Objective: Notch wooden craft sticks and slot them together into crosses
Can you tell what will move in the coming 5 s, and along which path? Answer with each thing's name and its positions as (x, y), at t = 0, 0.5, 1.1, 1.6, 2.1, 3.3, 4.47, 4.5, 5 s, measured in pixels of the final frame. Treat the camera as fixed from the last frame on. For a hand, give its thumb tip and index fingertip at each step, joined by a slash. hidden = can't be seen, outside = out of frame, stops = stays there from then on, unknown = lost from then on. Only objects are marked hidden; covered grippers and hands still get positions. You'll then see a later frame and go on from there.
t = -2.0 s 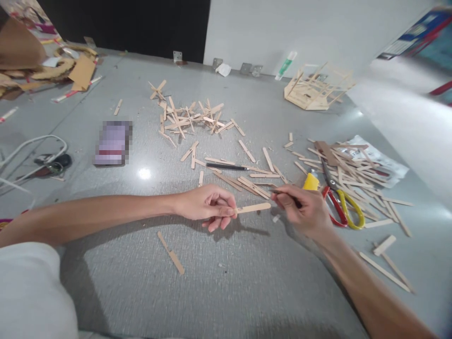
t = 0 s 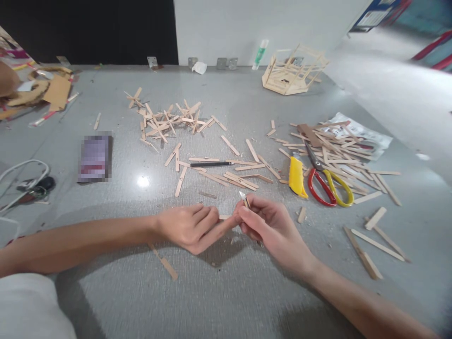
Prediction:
notched wooden craft stick: (232, 218) (220, 184) (219, 169) (212, 172) (212, 180) (210, 180) stops
yellow utility knife: (297, 176) (297, 176) (262, 177) (235, 196) (230, 199) (227, 201) (224, 199) stops
slim gold craft knife: (248, 204) (266, 182) (272, 191) (281, 202) stops
left hand: (219, 223)/(237, 222) (215, 188)/(211, 198) (211, 176)/(207, 190) (206, 181)/(200, 190) stops
right hand: (236, 206)/(240, 222) (270, 184)/(266, 183) (269, 178)/(257, 169) (241, 205)/(231, 186) (237, 208)/(228, 189) (231, 208)/(223, 191) stops

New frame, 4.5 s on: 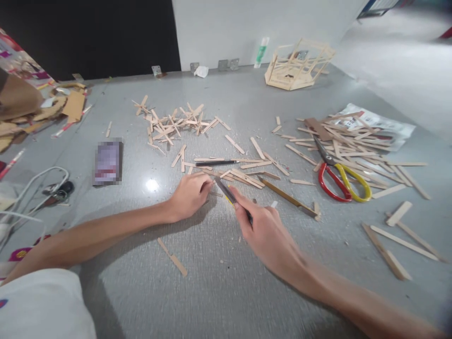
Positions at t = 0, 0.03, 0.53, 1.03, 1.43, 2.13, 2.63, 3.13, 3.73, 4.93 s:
notched wooden craft stick: (215, 179) (215, 179) (214, 179) (214, 179) (214, 178) (215, 179) (215, 179) (237, 185) (235, 186) (219, 180)
yellow utility knife: (231, 197) (231, 197) (229, 196) (229, 196) (229, 195) (228, 197) (231, 192) (271, 189) (260, 196) (236, 203)
left hand: (210, 181)/(206, 193) (210, 181)/(206, 193) (211, 181)/(207, 192) (210, 181)/(206, 193) (209, 180)/(205, 193) (211, 180)/(205, 192) (209, 181)/(204, 193) (228, 189)/(225, 199) (226, 190)/(223, 199) (212, 185)/(208, 197)
right hand: (237, 204)/(228, 187) (237, 204)/(229, 187) (236, 204)/(227, 187) (235, 202)/(227, 186) (236, 204)/(228, 187) (234, 204)/(226, 188) (240, 199)/(231, 181) (278, 208)/(281, 170) (275, 218)/(273, 183) (241, 212)/(232, 194)

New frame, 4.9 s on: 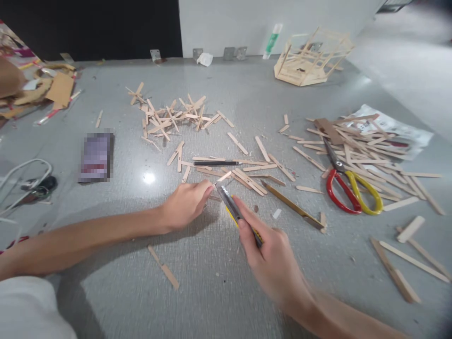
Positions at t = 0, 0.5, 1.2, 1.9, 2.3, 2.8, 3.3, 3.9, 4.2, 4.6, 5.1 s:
notched wooden craft stick: (218, 183) (217, 180) (243, 192) (244, 193) (243, 195) (241, 218) (238, 222) (243, 224) (242, 227) (241, 224) (227, 195)
yellow utility knife: (237, 214) (240, 207) (271, 189) (269, 191) (263, 195) (251, 204) stops
scissors with red and yellow handles: (344, 175) (344, 175) (344, 175) (344, 175) (344, 175) (344, 175) (344, 175) (344, 175) (344, 175) (344, 175) (334, 159)
left hand: (210, 188)/(205, 201) (213, 184)/(203, 200) (226, 201)/(234, 202) (225, 199)/(227, 206) (224, 194)/(229, 206) (229, 202)/(226, 219) (248, 228)/(237, 237) (240, 226)/(233, 245) (237, 229)/(230, 251) (236, 228)/(233, 235) (223, 199)/(231, 185)
right hand: (241, 222)/(232, 199) (247, 217)/(237, 192) (272, 198)/(267, 181) (268, 200)/(262, 185) (264, 201)/(256, 188) (267, 204)/(249, 197) (224, 237)/(223, 250) (249, 219)/(251, 227) (236, 231)/(246, 231) (239, 230)/(245, 219) (334, 177)/(329, 180)

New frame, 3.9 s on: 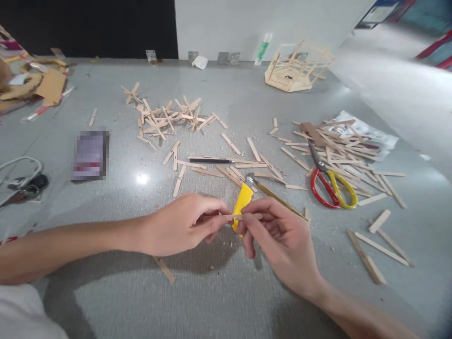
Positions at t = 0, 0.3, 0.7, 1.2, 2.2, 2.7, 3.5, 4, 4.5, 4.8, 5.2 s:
notched wooden craft stick: (236, 218) (235, 220) (234, 218) (221, 191) (220, 198) (226, 221) (231, 234) (234, 240) (237, 246) (239, 251) (240, 258)
scissors with red and yellow handles: (325, 173) (325, 173) (325, 173) (319, 159) (295, 217) (252, 255) (254, 262) (254, 269) (254, 271) (254, 275) (255, 277)
left hand: (233, 219)/(227, 237) (230, 222)/(223, 243) (229, 221)/(226, 228) (218, 195)/(225, 182) (233, 204)/(221, 150) (238, 224)/(232, 171) (240, 233)/(243, 188) (247, 244)/(245, 198) (253, 251)/(245, 219) (252, 256)/(238, 223) (246, 275)/(235, 230)
right hand: (241, 212)/(243, 220) (229, 224)/(239, 224) (232, 223)/(238, 213) (316, 175)/(312, 177) (293, 244)/(258, 232) (253, 266)/(240, 262) (272, 306)/(244, 286) (289, 316)/(237, 288) (281, 314)/(227, 276) (263, 312)/(215, 276) unknown

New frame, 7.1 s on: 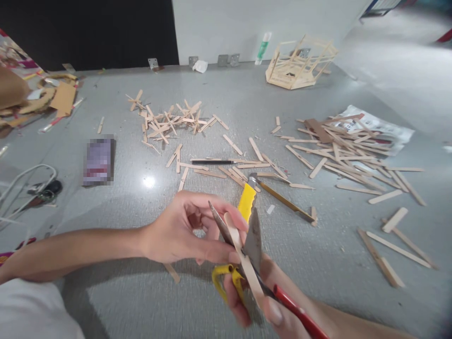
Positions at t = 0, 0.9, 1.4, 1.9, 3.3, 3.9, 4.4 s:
notched wooden craft stick: (245, 259) (244, 256) (242, 230) (241, 226) (239, 219) (245, 220) (240, 215)
scissors with red and yellow handles: (256, 276) (253, 258) (252, 250) (254, 246) stops
left hand: (247, 269)/(242, 239) (242, 263)/(242, 230) (257, 268)/(231, 287) (241, 242)/(219, 273) (218, 223)/(206, 247) (243, 236)/(233, 268) (224, 221)/(205, 247)

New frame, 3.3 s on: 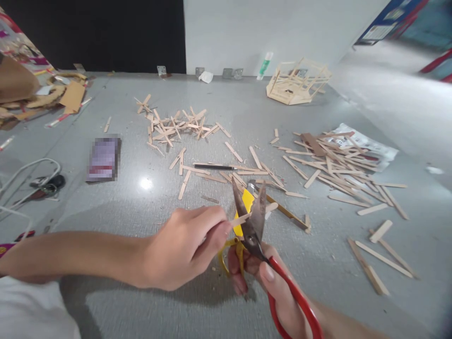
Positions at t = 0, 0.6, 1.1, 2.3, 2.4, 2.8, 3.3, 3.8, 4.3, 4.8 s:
notched wooden craft stick: (241, 219) (246, 221) (242, 215) (245, 213) (244, 211) (253, 234) (242, 226) (241, 249) (239, 256) (243, 228)
scissors with red and yellow handles: (254, 247) (254, 247) (252, 247) (257, 248) (265, 244) (305, 220) (270, 223) (263, 241) (264, 241) (292, 220)
left hand: (221, 223)/(209, 244) (243, 235)/(233, 265) (227, 220)/(208, 244) (224, 223)/(217, 251) (224, 224)/(213, 251) (236, 246)/(219, 264) (238, 240)/(219, 266) (241, 241)/(238, 224) (244, 249)/(233, 240) (233, 233)/(237, 228)
right hand: (261, 262)/(236, 272) (259, 256)/(225, 267) (256, 262)/(235, 278) (263, 280)/(236, 278) unknown

